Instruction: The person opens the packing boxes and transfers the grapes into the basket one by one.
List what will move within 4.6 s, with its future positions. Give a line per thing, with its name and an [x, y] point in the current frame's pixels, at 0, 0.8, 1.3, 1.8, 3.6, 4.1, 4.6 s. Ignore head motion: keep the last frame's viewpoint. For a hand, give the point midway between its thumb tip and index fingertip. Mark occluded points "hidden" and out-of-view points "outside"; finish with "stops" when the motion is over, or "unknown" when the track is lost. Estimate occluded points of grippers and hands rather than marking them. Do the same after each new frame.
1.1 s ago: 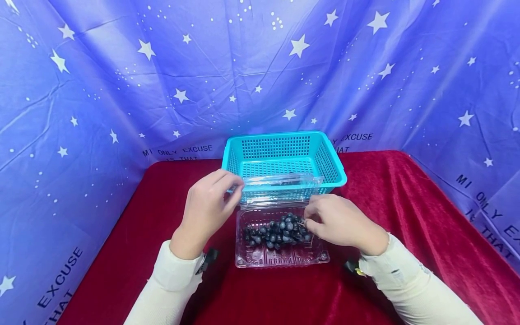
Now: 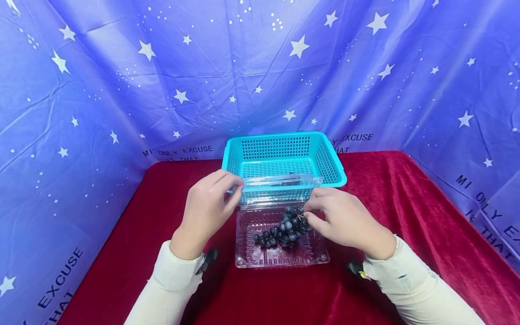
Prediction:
bunch of dark grapes: [285, 230] [290, 226] [294, 224] [298, 221] [308, 212] [312, 208] [317, 204]
right hand: [314, 217] [316, 212] [319, 209] [320, 208] [329, 198] [333, 196] [338, 191]

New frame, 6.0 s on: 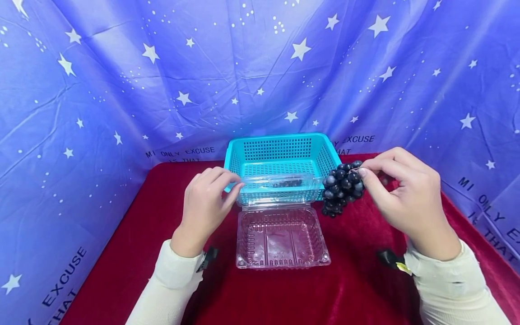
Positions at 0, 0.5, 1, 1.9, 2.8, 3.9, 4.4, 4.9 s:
bunch of dark grapes: [342, 187] [349, 178] [346, 166] [334, 161] [327, 168] stops
right hand: [370, 170] [379, 161] [386, 154] [368, 158] [354, 166] [342, 174] [339, 179] [341, 181]

